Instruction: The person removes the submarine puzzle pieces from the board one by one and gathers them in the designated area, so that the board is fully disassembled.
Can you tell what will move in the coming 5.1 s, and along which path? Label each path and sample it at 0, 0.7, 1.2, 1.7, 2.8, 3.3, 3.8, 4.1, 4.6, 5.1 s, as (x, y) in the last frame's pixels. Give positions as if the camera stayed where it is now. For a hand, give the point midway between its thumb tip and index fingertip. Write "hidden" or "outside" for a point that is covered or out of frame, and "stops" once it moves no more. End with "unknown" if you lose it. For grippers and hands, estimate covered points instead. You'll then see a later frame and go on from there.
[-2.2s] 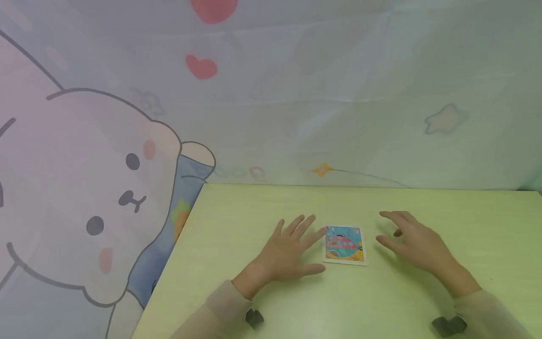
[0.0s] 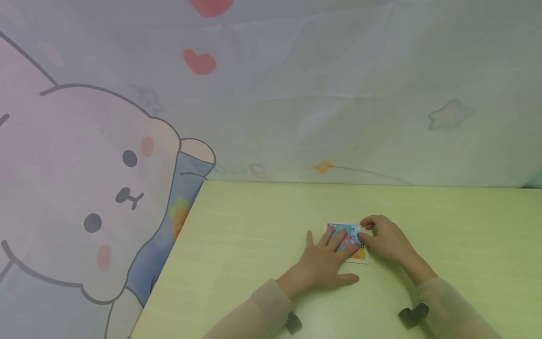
light blue corner puzzle piece: (357, 230) (356, 230) (366, 230) (406, 231) (414, 234) stops
right hand: (352, 226) (351, 223) (363, 220) (399, 222) (409, 226) (379, 231) (352, 236) stops

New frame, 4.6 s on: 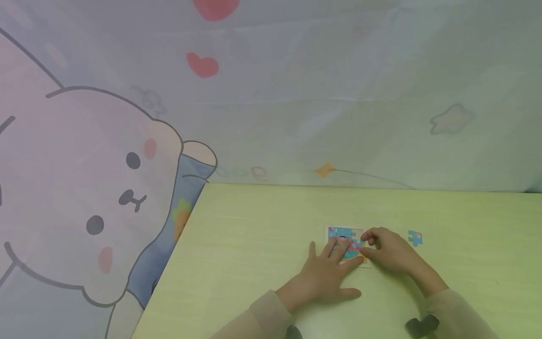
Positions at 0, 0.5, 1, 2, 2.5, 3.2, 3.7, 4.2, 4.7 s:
pink and blue edge puzzle piece: (358, 246) (358, 245) (358, 245) (389, 246) (414, 253) stops
right hand: (352, 240) (353, 240) (353, 240) (382, 241) (407, 246) (406, 246) (381, 245) (355, 247) (350, 249)

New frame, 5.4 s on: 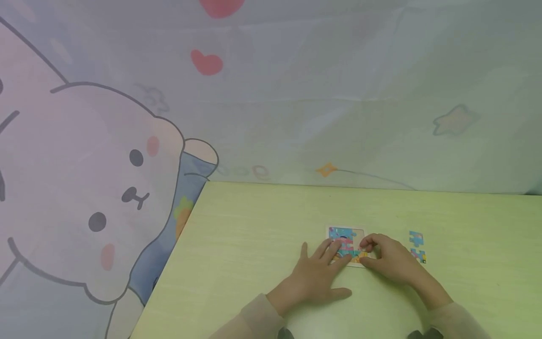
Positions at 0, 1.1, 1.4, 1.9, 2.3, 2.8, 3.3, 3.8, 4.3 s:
orange-yellow corner puzzle piece: (360, 256) (378, 259) (397, 265) (419, 275) stops
right hand: (352, 248) (372, 246) (388, 250) (406, 260) (407, 261) (399, 253) (366, 238) (350, 230) (348, 231)

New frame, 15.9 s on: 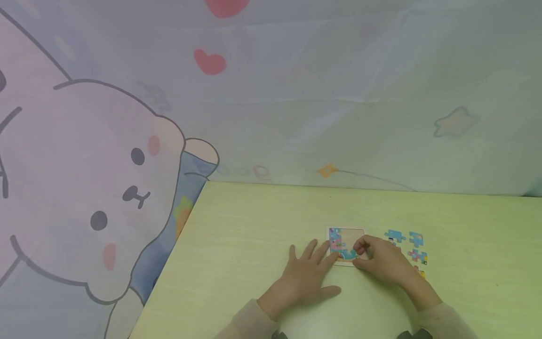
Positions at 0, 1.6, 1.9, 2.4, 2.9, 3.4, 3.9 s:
teal and orange edge puzzle piece: (348, 254) (396, 269) (396, 269) (393, 270) (393, 270) hidden hidden
right hand: (346, 250) (391, 260) (391, 260) (381, 252) (356, 238) (336, 231) (333, 233)

